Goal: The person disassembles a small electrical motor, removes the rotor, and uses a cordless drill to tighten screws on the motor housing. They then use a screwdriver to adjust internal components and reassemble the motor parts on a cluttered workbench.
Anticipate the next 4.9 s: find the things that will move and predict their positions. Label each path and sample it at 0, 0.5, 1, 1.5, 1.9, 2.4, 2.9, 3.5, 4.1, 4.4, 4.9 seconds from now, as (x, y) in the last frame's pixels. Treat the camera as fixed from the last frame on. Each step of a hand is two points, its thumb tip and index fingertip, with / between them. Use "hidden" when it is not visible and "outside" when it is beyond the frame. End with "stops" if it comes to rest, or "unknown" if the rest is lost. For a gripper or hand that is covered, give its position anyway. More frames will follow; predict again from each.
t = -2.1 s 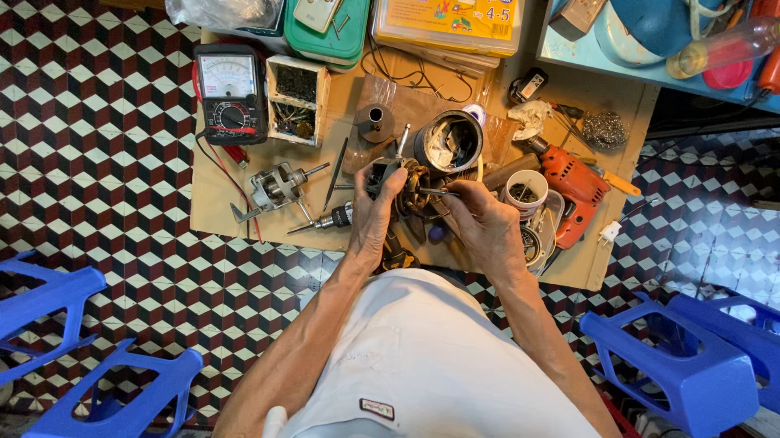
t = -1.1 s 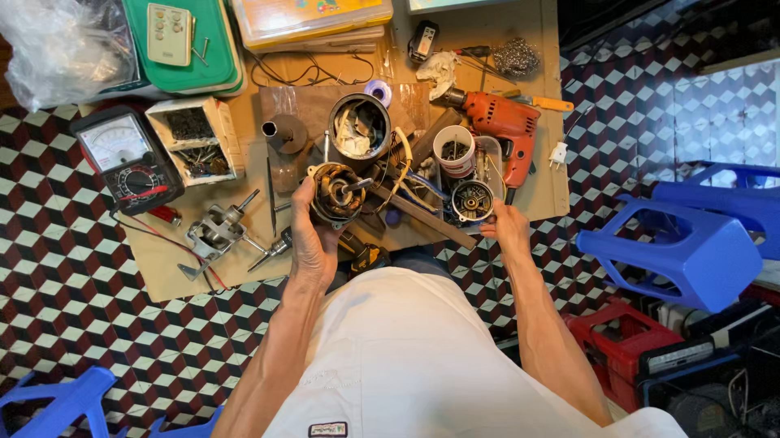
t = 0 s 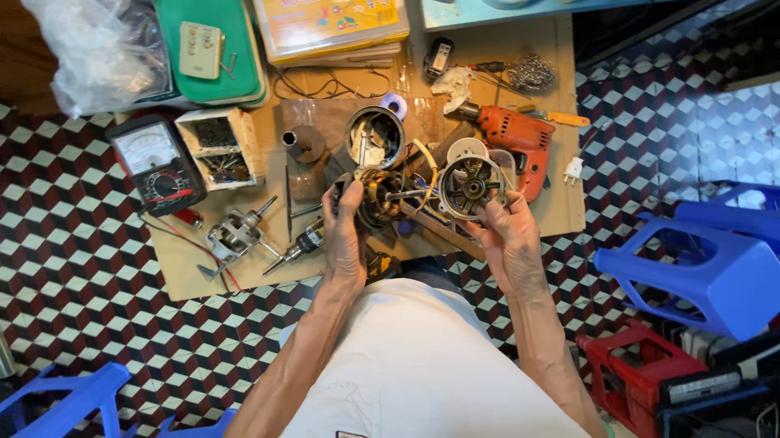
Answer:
small electric motor body: (366, 198) (360, 197) (355, 195) (358, 195) (370, 203) (367, 201) (357, 199) (352, 201) (357, 205) (360, 210) (361, 221)
round metal motor end cap: (470, 186) (422, 188) (415, 192) (402, 190) (385, 205) (380, 204) (371, 202) (365, 206) (358, 209) (361, 213) (359, 226)
left hand: (354, 191)/(347, 180) (361, 191)/(343, 179) (364, 194)/(339, 179) (358, 187)/(341, 178) (351, 192)/(361, 179) (344, 191)/(355, 177) (339, 193)/(352, 174) (330, 188)/(347, 173) (317, 192)/(360, 180) (322, 194)/(358, 182) (333, 190)/(371, 201)
right hand: (493, 204)/(491, 187) (437, 221)/(444, 199) (419, 226)/(431, 192) (405, 221)/(416, 198) (388, 236)/(417, 164) (384, 233)/(407, 172) (377, 233)/(402, 175) (365, 239)/(389, 173) (360, 251)/(372, 166) (364, 255)/(358, 175) (377, 259)/(351, 188)

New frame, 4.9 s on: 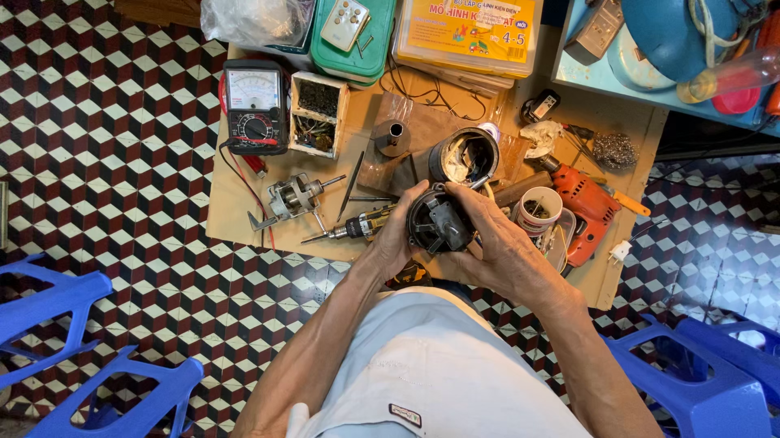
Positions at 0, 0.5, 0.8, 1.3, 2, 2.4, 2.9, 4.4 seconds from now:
small electric motor body: (439, 220) (439, 221) (442, 220) (440, 222) (432, 228) (396, 233) (288, 250) (334, 147)
round metal motor end cap: (446, 224) (446, 225) (448, 222) (444, 228) (438, 231) (396, 237) (283, 260) (350, 153)
long silver screw: (367, 44) (367, 44) (367, 44) (367, 44) (367, 44) (367, 44) hidden (351, 104)
left hand: (418, 183)/(445, 206) (410, 187)/(441, 191) (416, 185)/(447, 196) (414, 186)/(442, 196) (408, 221)/(421, 198) (364, 229)/(383, 223) (239, 257)/(287, 223) (322, 138)/(330, 128)
right hand: (448, 260)/(454, 187) (454, 264)/(494, 179) (439, 260)/(475, 189) (428, 261)/(466, 194) (426, 268)/(452, 197) (414, 271)/(433, 200) (459, 208)/(460, 190) (365, 109)/(372, 105)

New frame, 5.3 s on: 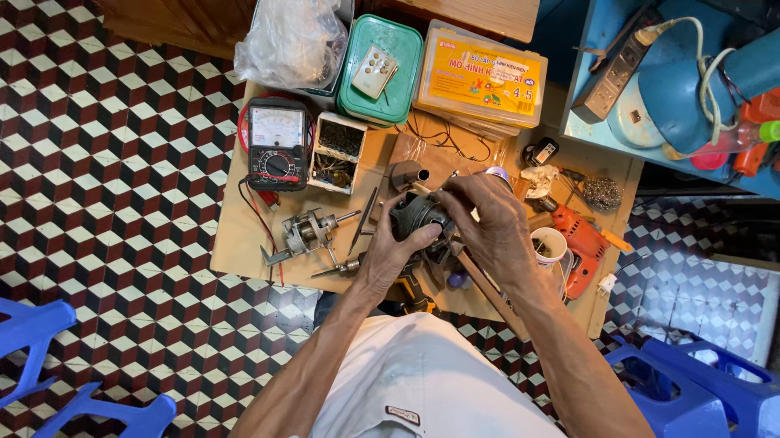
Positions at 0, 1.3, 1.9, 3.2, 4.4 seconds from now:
small electric motor body: (422, 224) (428, 230) (428, 234) (351, 184) (437, 248)
round metal motor end cap: (438, 232) hidden (447, 243) (358, 182) (440, 246)
long silver screw: (386, 99) (386, 99) (386, 99) (395, 95) (488, 261)
left hand: (433, 232)/(410, 198) (455, 253)/(422, 195) (445, 251)/(419, 200) (320, 179)/(347, 173) (402, 241)/(431, 222)
right hand: (439, 196)/(446, 184) (448, 224)/(451, 212) (455, 225)/(459, 212) (389, 101)/(401, 99) (490, 269)/(499, 260)

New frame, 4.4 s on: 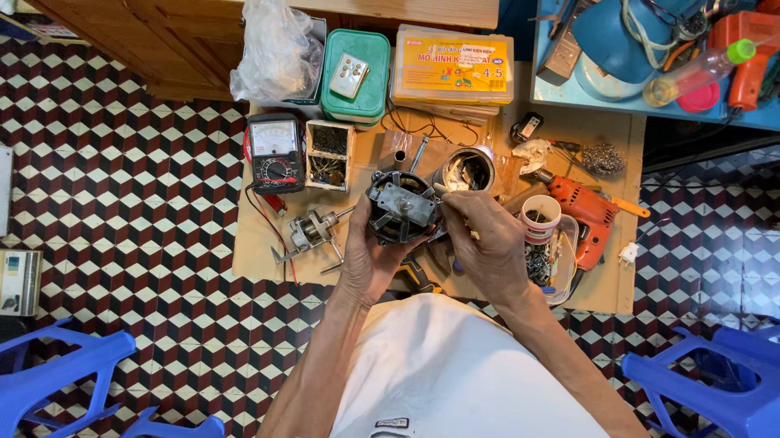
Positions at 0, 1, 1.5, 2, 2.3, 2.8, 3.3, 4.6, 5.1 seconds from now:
small electric motor body: (402, 207) (401, 188) (398, 188) (403, 190) (401, 191) (401, 192) (372, 184) (362, 185) (518, 241)
round metal motor end cap: (405, 204) (405, 186) (402, 185) (406, 187) (405, 188) (404, 189) (375, 182) (365, 184) (523, 243)
long silver screw: (439, 201) (439, 187) (434, 188) (436, 189) (434, 190) (434, 194) (395, 170) hidden hidden
left hand: (362, 199)/(396, 186) (360, 174)/(397, 165) (360, 165)/(399, 163) (365, 165)/(403, 165) (362, 165)/(404, 167) (364, 164)/(404, 167) (337, 158)/(377, 159) (320, 164)/(362, 164) (487, 208)/(510, 216)
right hand: (444, 210)/(448, 197) (443, 198)/(443, 181) (442, 208)/(445, 181) (444, 199)/(446, 181) (441, 202)/(446, 184) (442, 208)/(444, 186) (407, 190)/(407, 171) (430, 122)/(429, 108) (537, 277)/(540, 264)

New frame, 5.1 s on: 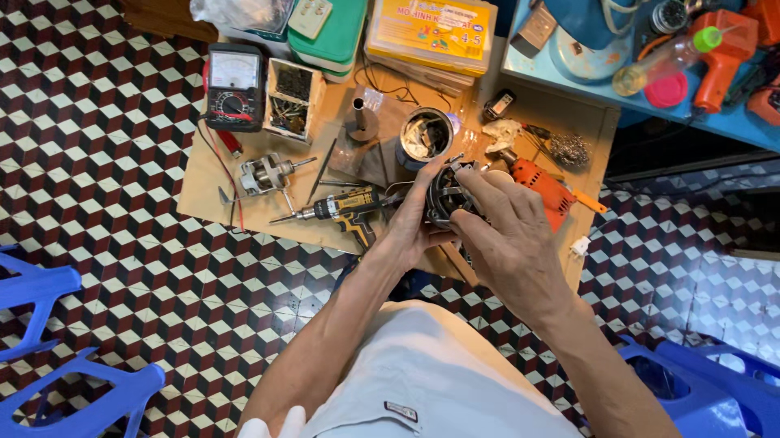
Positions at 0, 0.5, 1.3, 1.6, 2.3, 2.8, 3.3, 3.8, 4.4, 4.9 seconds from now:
small electric motor body: (453, 197) (467, 210) (467, 205) (466, 201) (461, 196) (459, 197) (461, 199) (460, 186) (432, 150) (424, 147)
round metal motor end cap: (458, 200) (474, 210) hidden hidden hidden hidden hidden (470, 185) (436, 142) (424, 135)
left hand: (431, 162)/(459, 180) (456, 170)/(481, 192) (462, 174)/(482, 178) (466, 208)/(477, 161) (457, 188)/(466, 167) (450, 166)/(467, 170) (452, 171)/(467, 173) (433, 152)/(451, 147) (402, 135)/(415, 153) (411, 173)/(391, 135)
right hand: (460, 229)/(460, 213) (465, 228)/(472, 214) (463, 200)/(465, 182) (460, 188)/(467, 176) (455, 190)/(459, 175) (452, 187)/(460, 176) (451, 187)/(459, 176) (442, 210)/(473, 142) (422, 154)/(457, 117) (405, 148)/(447, 106)

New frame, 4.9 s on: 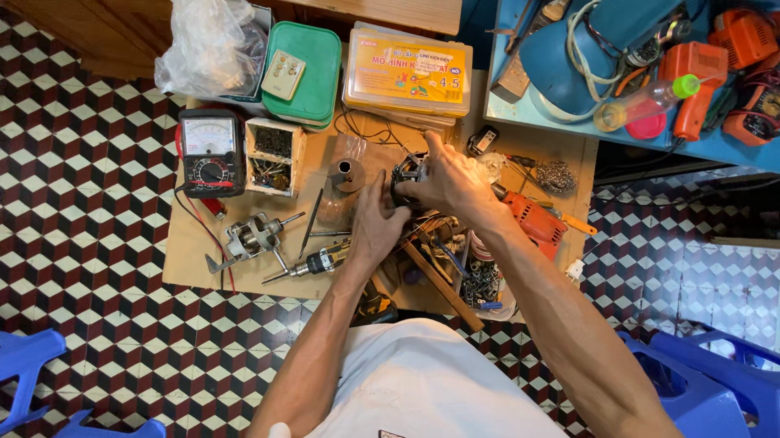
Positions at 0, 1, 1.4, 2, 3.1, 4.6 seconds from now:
small electric motor body: (414, 180) (430, 180) (433, 179) (420, 182) stops
round metal motor end cap: (414, 170) (436, 175) (436, 173) (428, 174) stops
yellow and black cordless drill: (334, 257) (334, 257) (334, 257) (334, 257) (320, 257) (350, 245)
white plastic jar with red label: (480, 248) (480, 248) (480, 248) (480, 248) (479, 233) (506, 222)
round red plastic lid: (646, 124) (646, 124) (646, 124) (646, 124) (646, 124) (629, 111)
left hand: (406, 211)/(380, 171) (448, 202)/(415, 152) (446, 207)/(412, 149) (379, 228)/(369, 228) (356, 288)/(345, 288) (553, 231)/(525, 194)
right hand: (398, 188)/(434, 139) (547, 266)/(554, 265) (526, 252)/(526, 251) (532, 249)/(550, 246) (481, 258)/(497, 244) (612, 121)/(660, 96)

